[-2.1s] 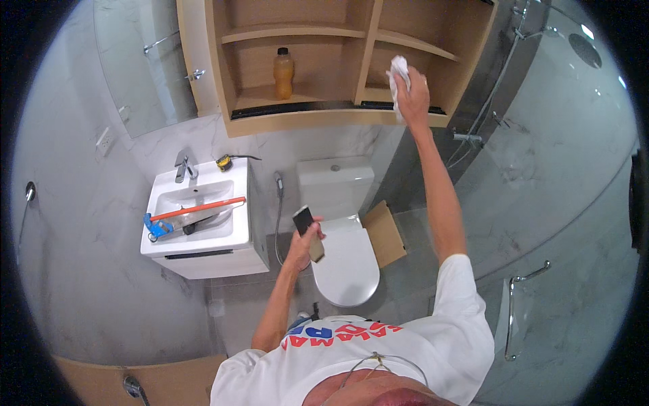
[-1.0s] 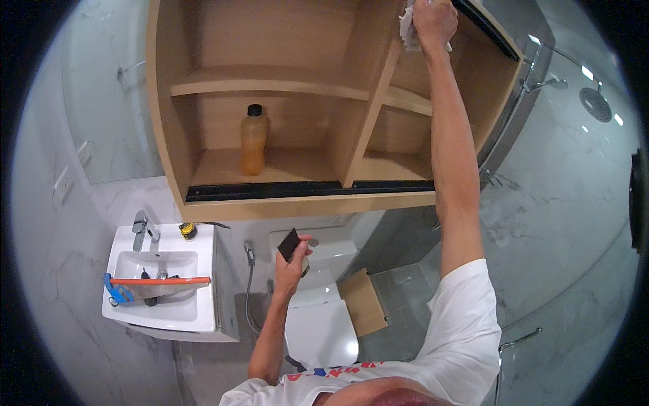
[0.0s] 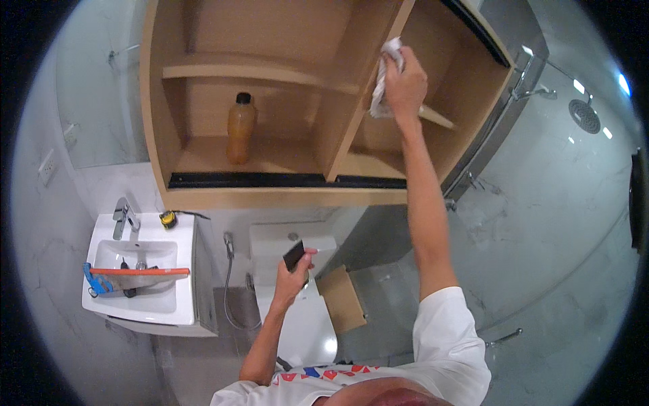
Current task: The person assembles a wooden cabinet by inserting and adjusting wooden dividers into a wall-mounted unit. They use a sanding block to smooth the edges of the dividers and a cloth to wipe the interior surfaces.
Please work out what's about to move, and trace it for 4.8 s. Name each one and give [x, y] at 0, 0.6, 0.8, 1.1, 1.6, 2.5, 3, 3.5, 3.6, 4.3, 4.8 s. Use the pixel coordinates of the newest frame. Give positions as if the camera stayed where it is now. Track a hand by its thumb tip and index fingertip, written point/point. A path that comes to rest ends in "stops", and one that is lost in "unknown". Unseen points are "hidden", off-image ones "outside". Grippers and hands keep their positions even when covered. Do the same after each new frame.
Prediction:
white cloth: [384, 77] [426, 32] [412, 56] [396, 99] [374, 133] [352, 191] [371, 145] [427, 44] [435, 34] [442, 16] [445, 23]
flat black and tan sanding tool: [297, 262] [298, 263] [301, 263] [302, 264] [294, 274] [295, 301] [286, 280] [315, 269] [314, 268] [282, 250] [292, 241]
left hand: [308, 254]/[313, 252] [309, 258]/[314, 256] [311, 259]/[317, 258] [312, 261]/[318, 261] [303, 272]/[311, 272] [305, 298]/[313, 296] [299, 278]/[306, 276] [327, 268]/[334, 269] [326, 267]/[333, 268] [292, 247]/[299, 247] [302, 239]/[310, 240]
right hand: [389, 51]/[398, 47] [422, 3]/[430, 1] [411, 23]/[420, 24] [396, 74]/[403, 74] [376, 114]/[381, 113] [349, 179]/[351, 170] [370, 126]/[379, 117] [424, 13]/[434, 12] outside [434, 8]/[446, 3] [442, 4]/outside

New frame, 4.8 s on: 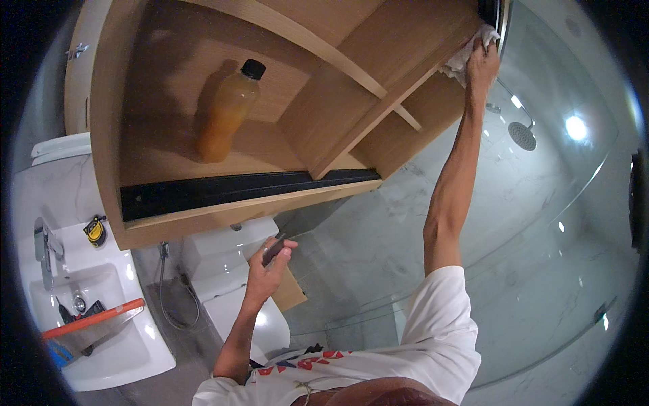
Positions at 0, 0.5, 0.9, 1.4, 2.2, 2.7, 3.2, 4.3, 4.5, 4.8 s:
white cloth: [467, 54] [455, 61] [462, 63] [448, 65] [422, 70] [403, 86] [338, 166] [346, 158] stops
flat black and tan sanding tool: [273, 252] [287, 268] [293, 275] [258, 233] [246, 164] [258, 162] [267, 162] [272, 194] [317, 229] [331, 214]
left hand: [287, 249]/[293, 248] [303, 268]/[308, 265] [306, 274]/[311, 272] [276, 226]/[282, 215] [259, 137]/[263, 142] [280, 142]/[280, 153] [285, 145]/[287, 155] [290, 168]/[282, 178] [331, 219]/[317, 219] [333, 166]/[312, 146]
right hand: [478, 41]/[481, 35] [475, 51]/[475, 42] [470, 49]/[469, 43] [408, 73]/[410, 68] [430, 61]/[430, 57] [433, 64]/[435, 61] [342, 163]/[344, 150] [332, 194]/[340, 167] [316, 262]/[315, 224] [330, 230]/[322, 218]

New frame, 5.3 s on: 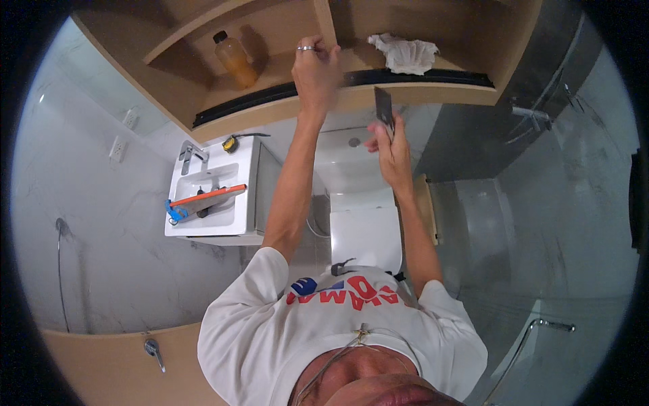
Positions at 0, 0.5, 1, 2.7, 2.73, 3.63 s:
flat black and tan sanding tool: [385, 117] [364, 111] [369, 94] [349, 85] [350, 84] [373, 109]
left hand: [336, 48]/[321, 42] [341, 67]/[334, 61] [330, 61]/[329, 61] [339, 85]/[314, 55] [339, 85]/[314, 54] [345, 84]/[334, 64]
right hand: [380, 127]/[381, 117] [361, 104]/[360, 90] [356, 105]/[368, 75] [354, 103]/[347, 75] [355, 103]/[348, 75] [368, 101]/[358, 86]

